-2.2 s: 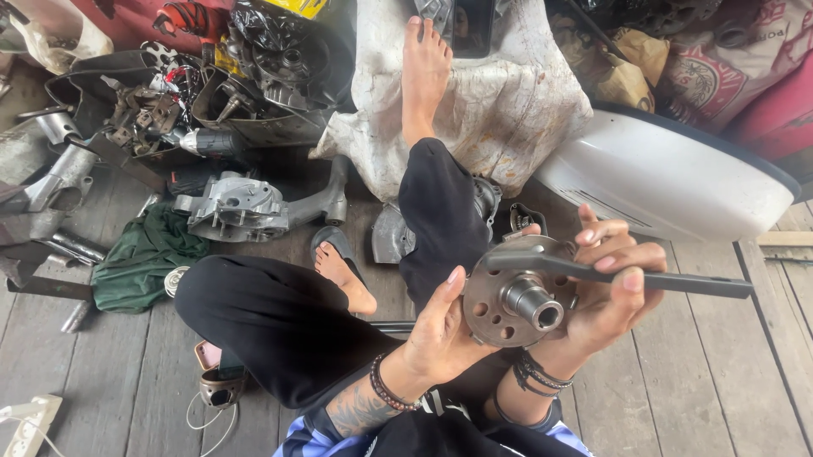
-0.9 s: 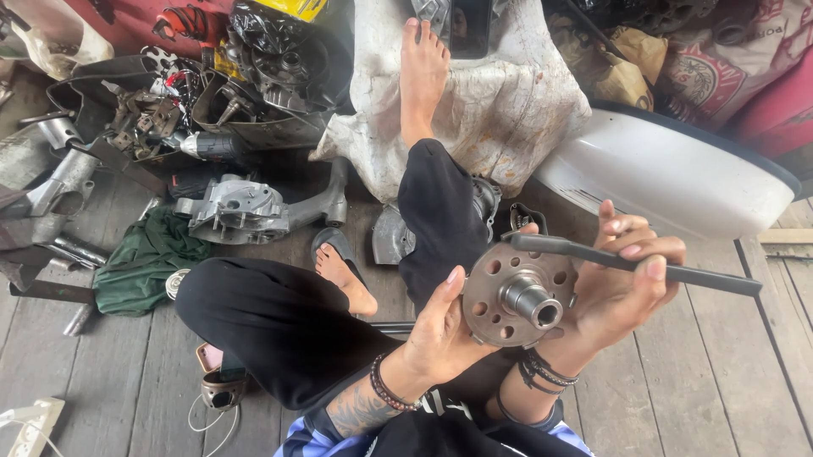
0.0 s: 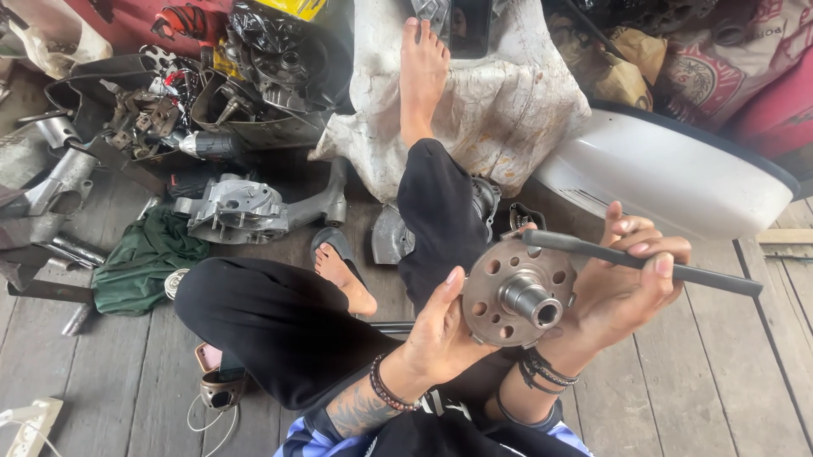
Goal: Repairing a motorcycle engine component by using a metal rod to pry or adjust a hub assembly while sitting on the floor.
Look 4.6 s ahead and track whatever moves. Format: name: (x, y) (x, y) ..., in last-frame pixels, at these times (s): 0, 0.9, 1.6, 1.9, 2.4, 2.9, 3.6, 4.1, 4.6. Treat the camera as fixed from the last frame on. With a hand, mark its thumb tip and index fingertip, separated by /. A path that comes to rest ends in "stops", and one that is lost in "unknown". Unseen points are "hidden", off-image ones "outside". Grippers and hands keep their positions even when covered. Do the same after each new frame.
round perforated metal clutch hub: (521, 291) (501, 279) (499, 278) (497, 278) (427, 185) (380, 162) (353, 141) (336, 123) (334, 112)
dark curved metal pry rod: (642, 263) (636, 274) (637, 270) (635, 272) (622, 284) (524, 314) (468, 275) (445, 267) (392, 250)
left hand: (462, 268)/(524, 245) (430, 272)/(491, 218) (428, 273)/(489, 219) (432, 269)/(494, 217) (331, 150)/(422, 105) (285, 126)/(390, 68) (259, 108)/(359, 45) (240, 89)/(351, 30) (246, 72)/(352, 15)
right hand: (657, 260)/(635, 261) (654, 270)/(626, 276) (661, 271)/(631, 274) (662, 270)/(633, 270) (639, 337)/(646, 304) (558, 347)/(541, 327) (496, 304)/(471, 279) (491, 305)/(453, 275) (423, 344)/(413, 257)

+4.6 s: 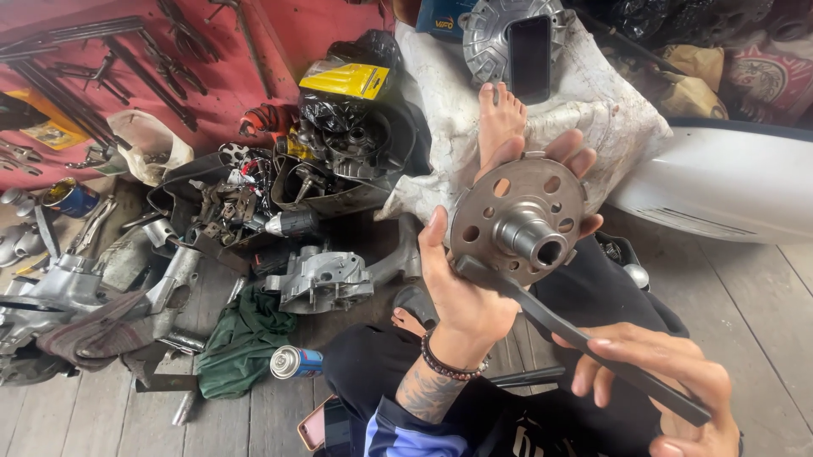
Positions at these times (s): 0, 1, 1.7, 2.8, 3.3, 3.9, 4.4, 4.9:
round perforated metal clutch hub: (518, 226) (526, 231) (523, 233) (526, 237) (526, 238) (529, 241) (534, 243) (535, 244)
dark curved metal pry rod: (578, 339) (569, 311) (565, 313) (581, 329) (567, 317) (584, 342) (574, 317) (589, 342)
left hand: (438, 205)/(521, 143) (457, 236)/(531, 161) (455, 238)/(531, 164) (456, 240)/(532, 169) (454, 245)/(527, 175) (461, 247)/(535, 175) (469, 254)/(540, 179) (475, 257)/(547, 183)
right hand: (659, 439)/(595, 341) (581, 349)/(573, 315) (579, 348)/(569, 317) (579, 349)/(565, 324) (586, 345)/(580, 316) (580, 354)/(564, 329) (588, 352)/(580, 322) (594, 348)/(589, 318)

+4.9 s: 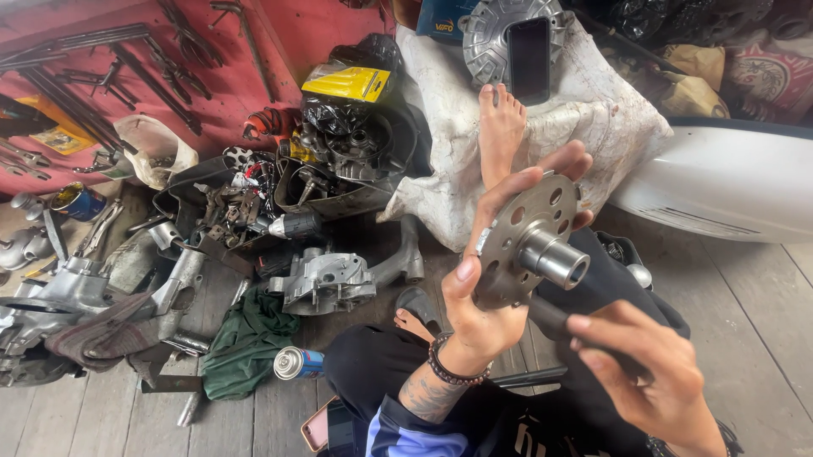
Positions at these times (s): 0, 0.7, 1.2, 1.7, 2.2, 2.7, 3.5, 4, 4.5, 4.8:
round perforated metal clutch hub: (528, 242) (526, 241) (518, 242) (519, 243) (514, 241) (501, 242) (499, 249) (489, 244) (493, 244) (500, 249)
dark curved metal pry rod: (587, 340) (582, 339) (552, 334) (584, 339) (571, 326) (562, 332) (563, 341) (560, 337) (565, 332) (565, 344)
left hand: (470, 256)/(539, 183) (463, 249)/(533, 179) (454, 250)/(523, 177) (453, 252)/(525, 179) (450, 256)/(514, 173) (440, 263)/(471, 178) (451, 279)/(470, 186) (444, 276)/(462, 182) (445, 271)/(464, 181) (451, 276)/(469, 183)
right hand: (592, 346)/(587, 316) (590, 348)/(582, 318) (578, 355)/(560, 331) (581, 353)/(565, 328) (591, 348)/(584, 318) (590, 355)/(577, 326) (591, 358)/(576, 335) (590, 354)/(577, 333) (591, 349)/(578, 323) (589, 356)/(576, 330)

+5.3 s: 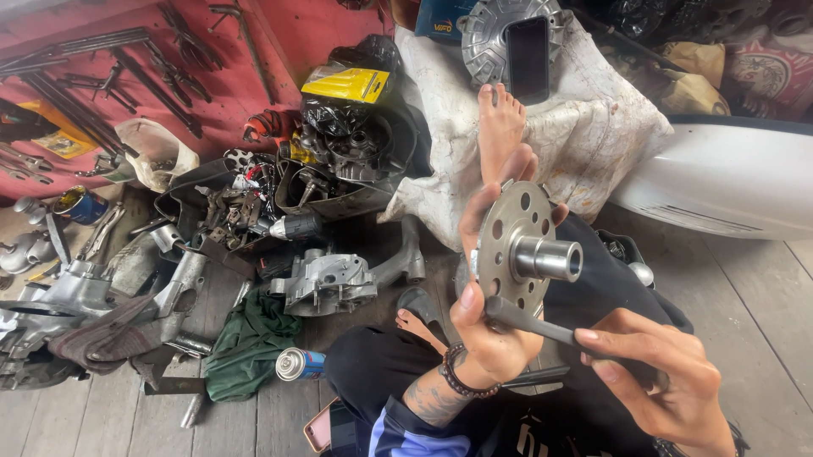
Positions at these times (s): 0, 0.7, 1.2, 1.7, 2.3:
round perforated metal clutch hub: (517, 254) (503, 250) (494, 247) stops
dark curved metal pry rod: (574, 338) (566, 340) (565, 334) (566, 332) (577, 321)
left hand: (473, 280)/(495, 199) (456, 274)/(482, 184) (446, 277)/(465, 184) (443, 274)/(471, 184) (448, 272)/(473, 185)
right hand: (597, 357)/(584, 333) (590, 357)/(574, 334) (586, 355)/(570, 332) (592, 357)/(571, 330) (599, 344)/(585, 311)

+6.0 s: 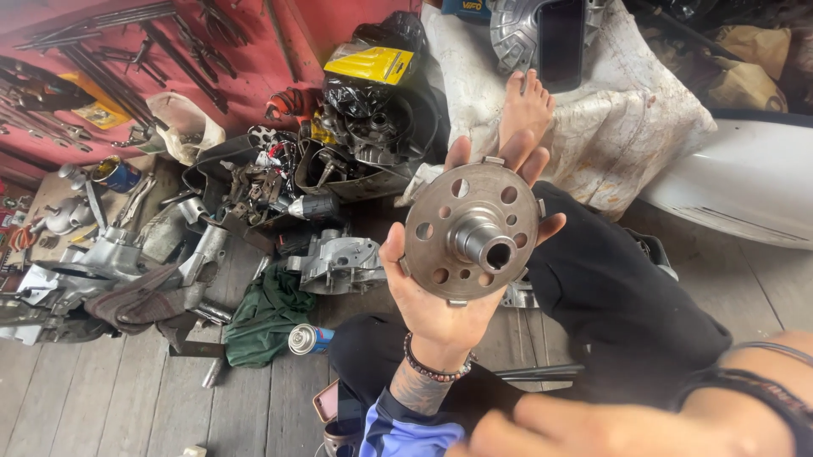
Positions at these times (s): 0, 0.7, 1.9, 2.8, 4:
round perforated metal clutch hub: (473, 232) (466, 234) (459, 234) stops
dark curved metal pry rod: hidden (553, 285) (541, 284) (531, 306) (532, 305)
left hand: (398, 223)/(467, 142) (388, 230)/(467, 143) (375, 240)/(452, 147) stops
right hand: (679, 433)/(653, 407) (610, 291)/(573, 269) (588, 305)/(556, 288) (588, 311)/(550, 291) (589, 310)/(548, 293)

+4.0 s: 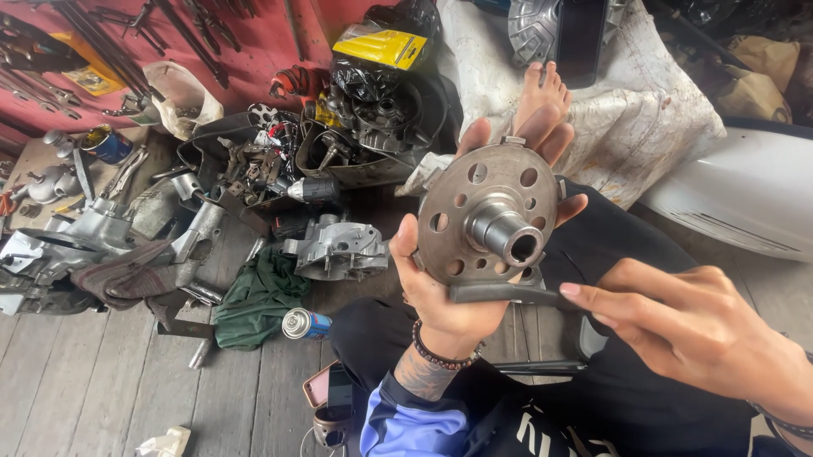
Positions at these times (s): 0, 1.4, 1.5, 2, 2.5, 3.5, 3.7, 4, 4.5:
dark curved metal pry rod: (554, 297) (560, 289) (561, 285) (564, 276) (566, 276) (566, 280) (567, 277) (563, 285) (556, 298)
right hand: (612, 305)/(572, 285) (616, 296)/(588, 279) (612, 302)/(574, 284) (610, 303)/(574, 282) (609, 298)/(582, 278) (619, 288)/(587, 270) (615, 296)/(587, 281) (618, 293)/(585, 270) (616, 304)/(586, 283)

